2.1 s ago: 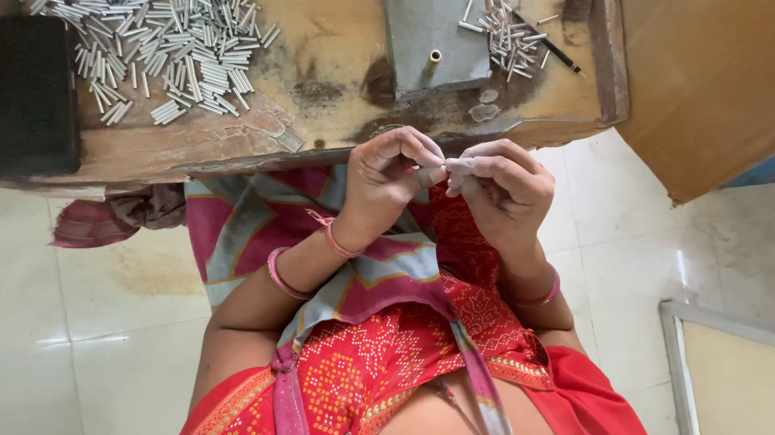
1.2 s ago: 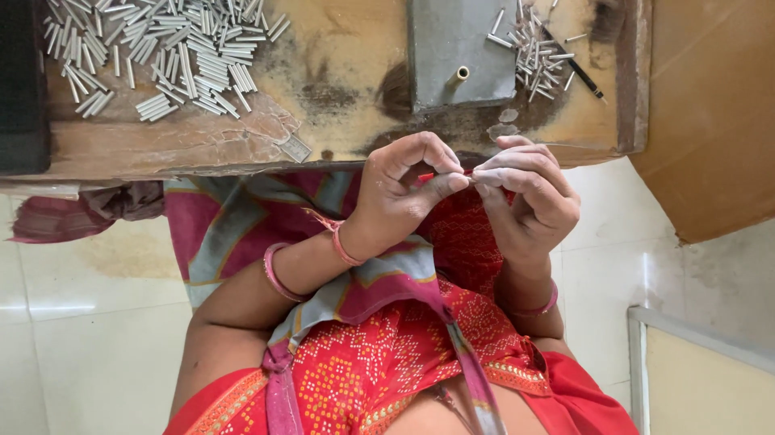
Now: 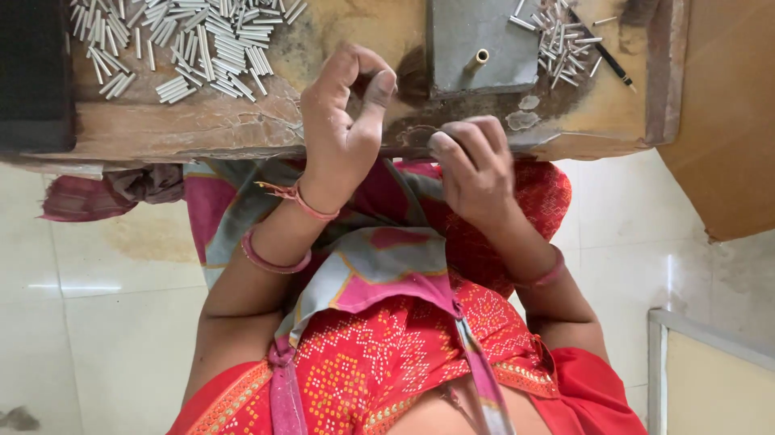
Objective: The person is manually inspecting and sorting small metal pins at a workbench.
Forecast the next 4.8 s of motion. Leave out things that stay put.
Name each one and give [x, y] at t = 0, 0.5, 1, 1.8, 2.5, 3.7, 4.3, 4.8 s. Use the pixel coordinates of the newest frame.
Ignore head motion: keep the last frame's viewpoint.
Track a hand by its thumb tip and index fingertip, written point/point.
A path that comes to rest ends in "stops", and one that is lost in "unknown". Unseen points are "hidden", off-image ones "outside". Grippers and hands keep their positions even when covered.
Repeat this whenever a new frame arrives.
left hand: [387, 74]/[382, 79] [399, 81]/[413, 70] [422, 83]/[417, 71] [396, 88]/[405, 60] [443, 137]/[460, 100] [495, 50]/[488, 30] [483, 70]/[477, 51] [484, 60]/[474, 46]
right hand: [454, 149]/[451, 142] [514, 96]/[513, 90] [487, 33]/[483, 19] [424, 82]/[426, 70] [464, 111]/[462, 110] [508, 102]/[508, 101] [507, 46]/[507, 31] [501, 68]/[504, 24]

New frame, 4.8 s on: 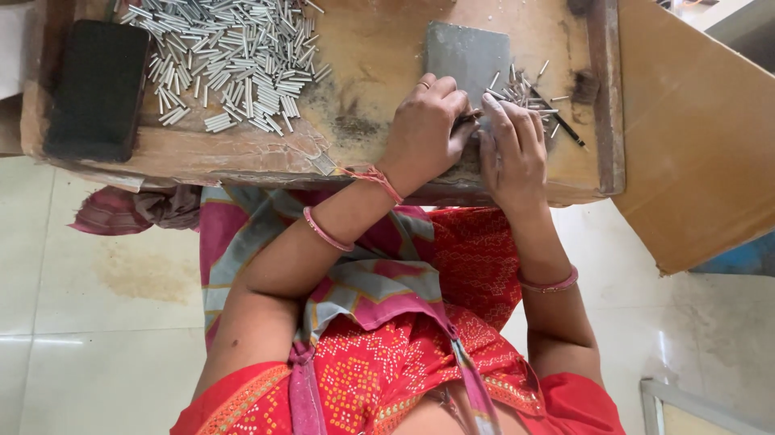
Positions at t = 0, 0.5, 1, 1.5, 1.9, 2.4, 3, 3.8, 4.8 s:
small silver metal pin: hidden hidden hidden [475, 193] [458, 209] [438, 227] hidden hidden hidden
left hand: [471, 126]/[463, 115] [474, 132]/[466, 118] [495, 156]/[496, 135] [465, 197]/[467, 193] [439, 220]/[433, 218] [428, 231]/[427, 233] [354, 109]/[355, 93] [264, 106]/[252, 82] [463, 184]/[471, 172]
right hand: [484, 133]/[486, 101] [497, 122]/[501, 99] [516, 138]/[517, 139] [485, 191]/[489, 189] [441, 250]/[442, 233] [442, 230]/[445, 225] [476, 176]/[478, 174] [483, 171]/[484, 178] [489, 178]/[482, 177]

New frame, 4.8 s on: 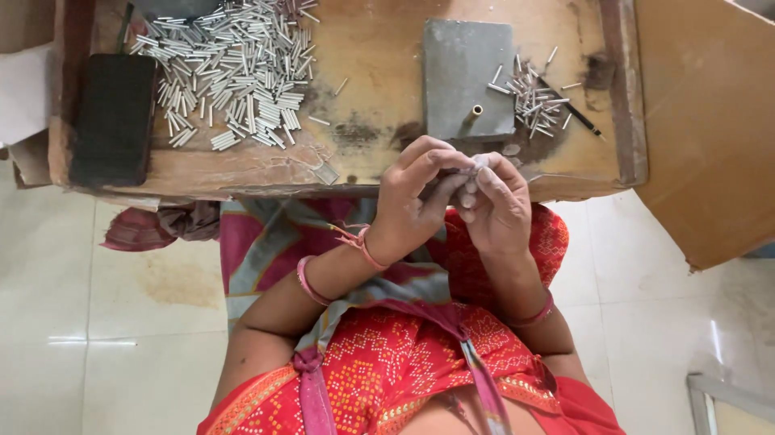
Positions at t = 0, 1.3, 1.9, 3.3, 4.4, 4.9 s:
small silver metal pin: [472, 168] [471, 193] [466, 193] [484, 199] hidden hidden
left hand: [459, 176]/[465, 164] [463, 198]/[456, 191] [458, 198]/[449, 192] [477, 199]/[465, 195] unknown
right hand: [489, 168]/[482, 168] [486, 199]/[486, 194] [465, 203]/[477, 174] [481, 176]/[492, 166] [656, 51]/[668, 46] [620, 11]/outside

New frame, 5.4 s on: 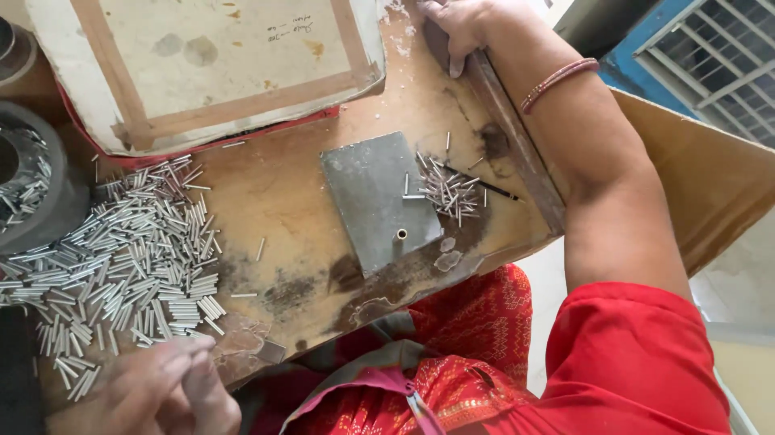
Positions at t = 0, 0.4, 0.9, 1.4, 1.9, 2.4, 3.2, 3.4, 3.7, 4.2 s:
dark brown putty lump: [436, 40] [447, 53] [456, 67] [463, 74] [461, 70] [496, 8] [279, 197] [285, 212] [288, 199] [250, 213]
right hand: [456, 74]/[424, 4] [465, 83]/[432, 35] [481, 89]/[444, 43] [471, 106]/[451, 58] [464, 84]/[458, 70] [457, 20]/[476, 14] [290, 206]/[260, 166] [306, 225]/[259, 167] [299, 215]/[295, 187] [285, 185]/[220, 205]

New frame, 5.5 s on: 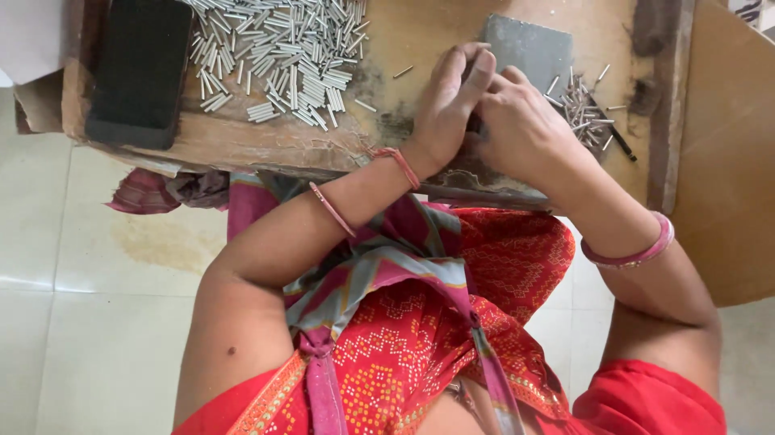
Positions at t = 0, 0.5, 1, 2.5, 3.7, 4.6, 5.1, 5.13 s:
dark brown putty lump: [473, 122] [466, 125] [473, 128] hidden [483, 103] stops
left hand: [481, 57]/[483, 52] [465, 69]/[467, 68] [462, 137]/[462, 121] [508, 171]/[481, 61] [476, 145]/[485, 58] [449, 118]/[449, 87] [457, 126]/[457, 91] [465, 129]/[460, 88]
right hand: [476, 141]/[470, 110] [462, 142]/[464, 107] [497, 105]/[501, 82] unknown

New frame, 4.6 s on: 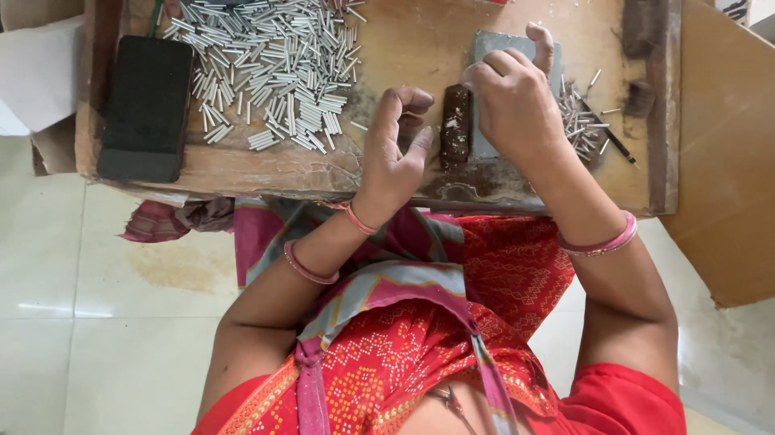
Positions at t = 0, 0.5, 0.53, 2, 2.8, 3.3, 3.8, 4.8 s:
left hand: [427, 130]/[424, 101] [435, 137]/[430, 105] [442, 140]/[432, 102] [424, 117]/[462, 84] [442, 153]/[451, 134] [448, 154]/[450, 141] [439, 170]/[444, 114] [474, 205]/[471, 199]
right hand: [481, 85]/[471, 89] [471, 165]/[457, 142] [474, 169]/[463, 148] [453, 160]/[455, 144] [460, 151]/[462, 139] [484, 170]/[492, 166] [462, 212]/[462, 205] [478, 209]/[494, 198]

